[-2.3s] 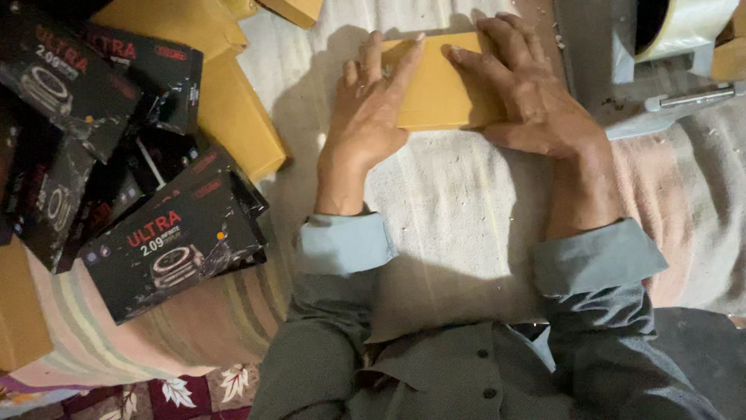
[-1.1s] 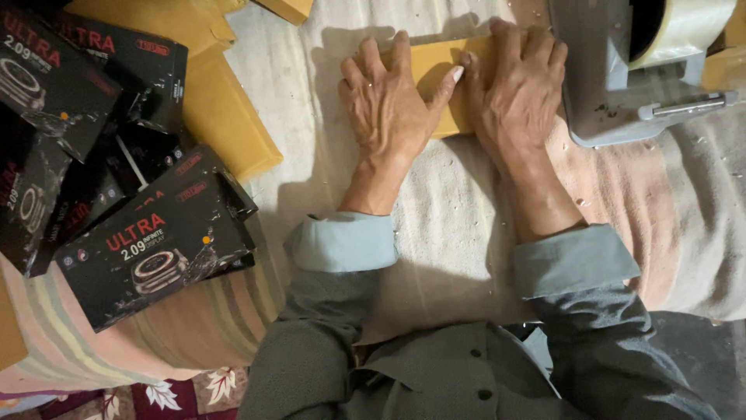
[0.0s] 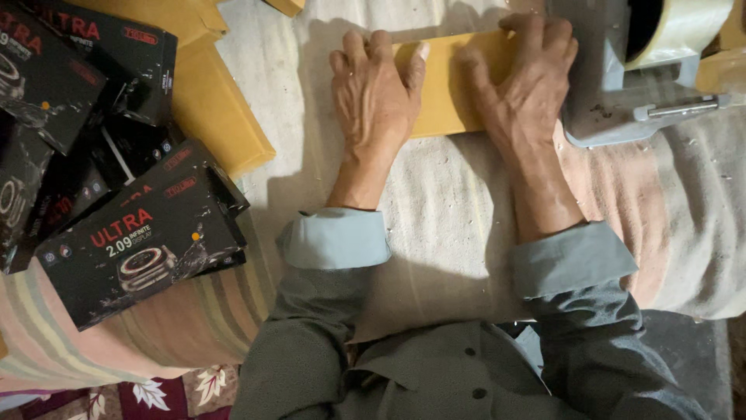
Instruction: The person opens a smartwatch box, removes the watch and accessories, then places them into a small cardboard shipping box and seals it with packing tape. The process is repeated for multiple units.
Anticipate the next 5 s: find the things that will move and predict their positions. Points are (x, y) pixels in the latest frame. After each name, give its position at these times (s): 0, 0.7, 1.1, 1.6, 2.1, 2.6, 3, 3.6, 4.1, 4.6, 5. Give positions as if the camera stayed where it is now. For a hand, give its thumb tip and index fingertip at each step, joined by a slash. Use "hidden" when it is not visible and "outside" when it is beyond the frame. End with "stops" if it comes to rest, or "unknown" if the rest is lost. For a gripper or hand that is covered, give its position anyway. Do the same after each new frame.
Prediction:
yellow cardboard shipping box: (450, 85) (447, 85) (445, 89) (439, 118) (453, 81) (448, 92) (447, 96) (438, 106) (448, 98) (462, 88) (449, 93)
left hand: (420, 56)/(384, 55) (415, 53)/(388, 44) (442, 78)/(393, 54) (413, 119)/(382, 104) (447, 86)/(424, 31) (420, 67)/(401, 58) (449, 155)/(409, 47) (431, 70)/(379, 53) (394, 50)/(386, 61) (417, 57)/(391, 72) (436, 111)/(405, 64)
right hand: (476, 61)/(509, 24) (481, 44)/(513, 17) (513, 18)/(520, 19) (490, 97)/(489, 78) (455, 70)/(495, 23) (463, 61)/(498, 40) (450, 85)/(503, 37) (463, 61)/(496, 43) (511, 46)/(515, 38) (562, 34)/(554, 50) (477, 79)/(500, 58)

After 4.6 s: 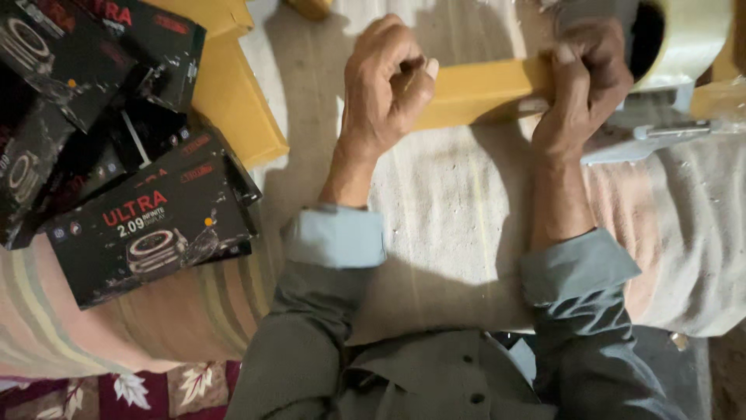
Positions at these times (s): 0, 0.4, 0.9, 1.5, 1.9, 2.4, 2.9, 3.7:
yellow cardboard shipping box: (478, 93) (465, 97) (464, 102) (455, 134) (453, 137) (455, 138) (458, 108) (450, 111)
left hand: (440, 60)/(412, 73) (452, 113)/(425, 67) (465, 130)/(430, 93) (435, 98)/(418, 91) (443, 94)/(443, 88) (445, 195)/(422, 94) (439, 75)/(411, 67) (437, 72)/(381, 74)
right hand: (574, 49)/(564, 64) (494, 85)/(516, 67) (489, 102)/(512, 84) (476, 94)/(490, 92) (452, 103)/(465, 94) (450, 126)/(496, 76) (500, 71)/(512, 52) (491, 68)/(533, 28)

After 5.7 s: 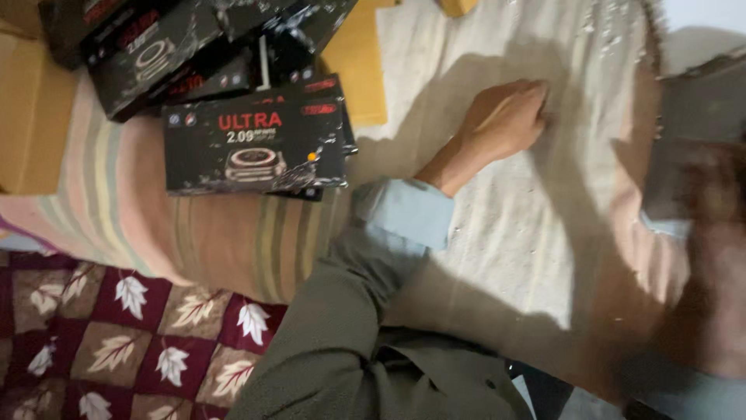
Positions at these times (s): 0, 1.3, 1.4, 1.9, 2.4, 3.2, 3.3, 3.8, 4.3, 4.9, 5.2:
black ULTRA smartwatch box cover: (254, 145) (509, 104) (509, 103) (527, 113) (484, 104) (524, 122) (485, 99) (437, 97) stops
white plastic packaging tray: hidden (531, 103) (530, 105) (541, 116) (554, 118) (678, 135) (657, 134) (554, 131) (471, 91) (533, 126) (535, 132)
silver smartwatch body: hidden hidden hidden hidden (535, 49) (524, 62) hidden hidden hidden (637, 108) (632, 111)
black watch straps: hidden hidden hidden hidden (548, 132) (566, 151) (566, 151) (566, 151) (566, 151) hidden hidden
left hand: (540, 116)/(529, 108) (529, 63)/(491, 86) (529, 69)/(497, 96) (554, 85)/(515, 103) (508, 70)/(491, 87) (537, 166)/(535, 57) (508, 128)/(482, 21) (546, 100)/(540, 99) (452, 29)/(447, 23) (530, 81)/(529, 89) (531, 82)/(533, 82)
right hand: (717, 136)/(739, 106) (565, 126)/(578, 107) (524, 132)/(544, 110) (539, 125)/(556, 106) (582, 130)/(579, 116) (698, 147)/(716, 145) (692, 147)/(698, 142) (615, 129)/(578, 153) (512, 77)/(525, 27) (720, 99)/(654, 82) outside/(642, 85)

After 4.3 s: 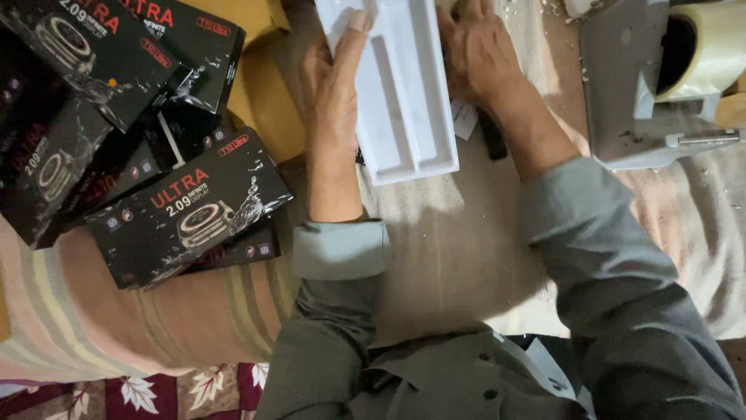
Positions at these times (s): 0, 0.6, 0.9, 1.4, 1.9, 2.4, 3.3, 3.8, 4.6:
white plastic packaging tray: (394, 82) (469, 98) (472, 105) (475, 110) stops
silver smartwatch body: hidden (559, 61) (554, 66) (555, 77) (559, 70) (579, 57) (585, 57) (633, 41) (593, 80)
left hand: (352, 26)/(349, 17) (452, 55)/(456, 61) (452, 57)/(457, 53) (462, 58)/(467, 55) (466, 58)/(470, 62) (463, 58)/(470, 58) (469, 61)/(468, 62) (470, 58)/(468, 60) (471, 59)/(473, 66)
right hand: (437, 51)/outside (641, 29)/(575, 25) (674, 40)/(565, 30) (654, 36)/(547, 27) (550, 118)/(544, 54) (576, 49)/(555, 47) (542, 89)/(564, 36) (620, 80)/(612, 44) (541, 92)/(563, 37)

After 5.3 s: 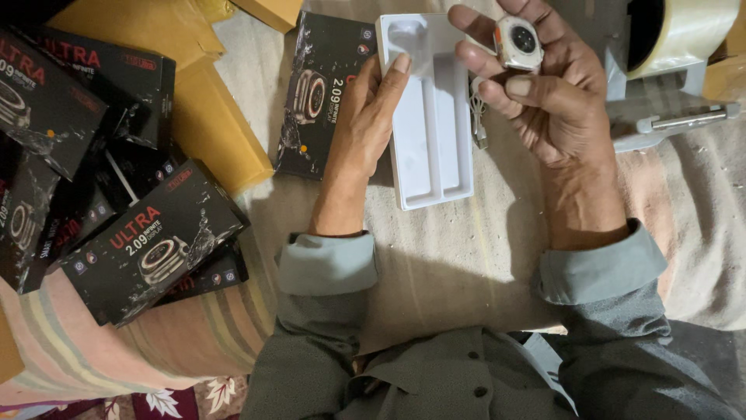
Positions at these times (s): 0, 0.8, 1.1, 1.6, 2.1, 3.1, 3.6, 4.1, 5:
white plastic packaging tray: (428, 111) (425, 112) (426, 111) (431, 117) (436, 121) (437, 121) (466, 140) (457, 139) (453, 163)
silver smartwatch body: (519, 43) (597, 51) (524, 66) (497, 63) (513, 32) (469, 68) (466, 72) (529, 30) (478, 92)
left hand: (404, 61)/(416, 61) (402, 63)/(412, 62) (403, 63)/(413, 63) (410, 67)/(413, 64) (413, 69)/(424, 65) (407, 65)/(426, 60) (428, 74)/(461, 80) (426, 72)/(457, 76) (449, 91)/(456, 104)
right hand: (510, 76)/outside (615, 9)/(577, 58) (566, 8)/(519, 47) (511, 45)/(497, 8) (491, 58)/outside (454, 97)/outside (447, 108)/outside (505, 61)/outside (491, 86)/(499, 82)

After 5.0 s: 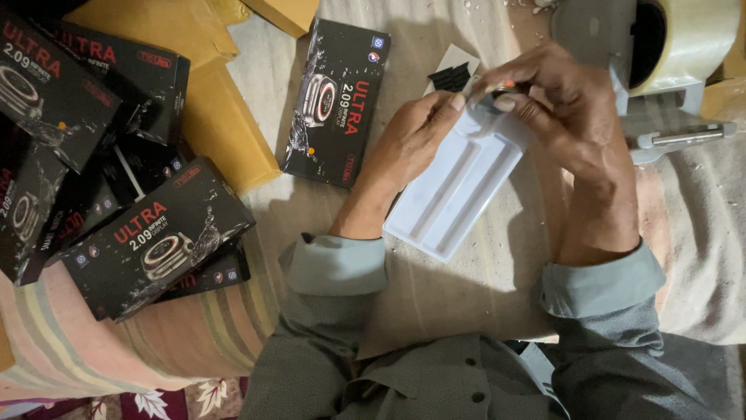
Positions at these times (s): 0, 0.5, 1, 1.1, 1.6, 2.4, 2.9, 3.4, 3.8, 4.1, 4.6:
white plastic packaging tray: (462, 170) (458, 171) (466, 168) (460, 171) (371, 101) (399, 111) (410, 116) (431, 115) (445, 106) (445, 109) (442, 113)
silver smartwatch body: (490, 102) (479, 107) (468, 108) (465, 112) (333, 47) (369, 53) (382, 54) (401, 59) (413, 55) stops
white charging cable: (489, 120) (489, 120) (489, 120) (489, 120) (489, 120) (493, 86) (507, 82) (488, 68) (452, 91) (436, 109) (430, 128)
left hand: (460, 101)/(465, 113) (456, 100)/(463, 104) (451, 97)/(453, 102) (451, 102)/(450, 98) (308, 49)/(317, 51) (356, 59)/(357, 51) (370, 61)/(372, 53) (391, 68)/(391, 61) (400, 71)/(401, 66) (399, 68)/(402, 67) (394, 70)/(399, 66)
right hand: (502, 97)/(510, 93) (470, 116)/(492, 51) (458, 134)/(465, 75) (461, 140)/(468, 79) (498, 80)/(501, 72) (507, 96)/(498, 106) (515, 98)/(503, 106) (500, 87)/(522, 82) (469, 110)/(482, 108) (439, 127)/(460, 130) (495, 87)/(501, 71)

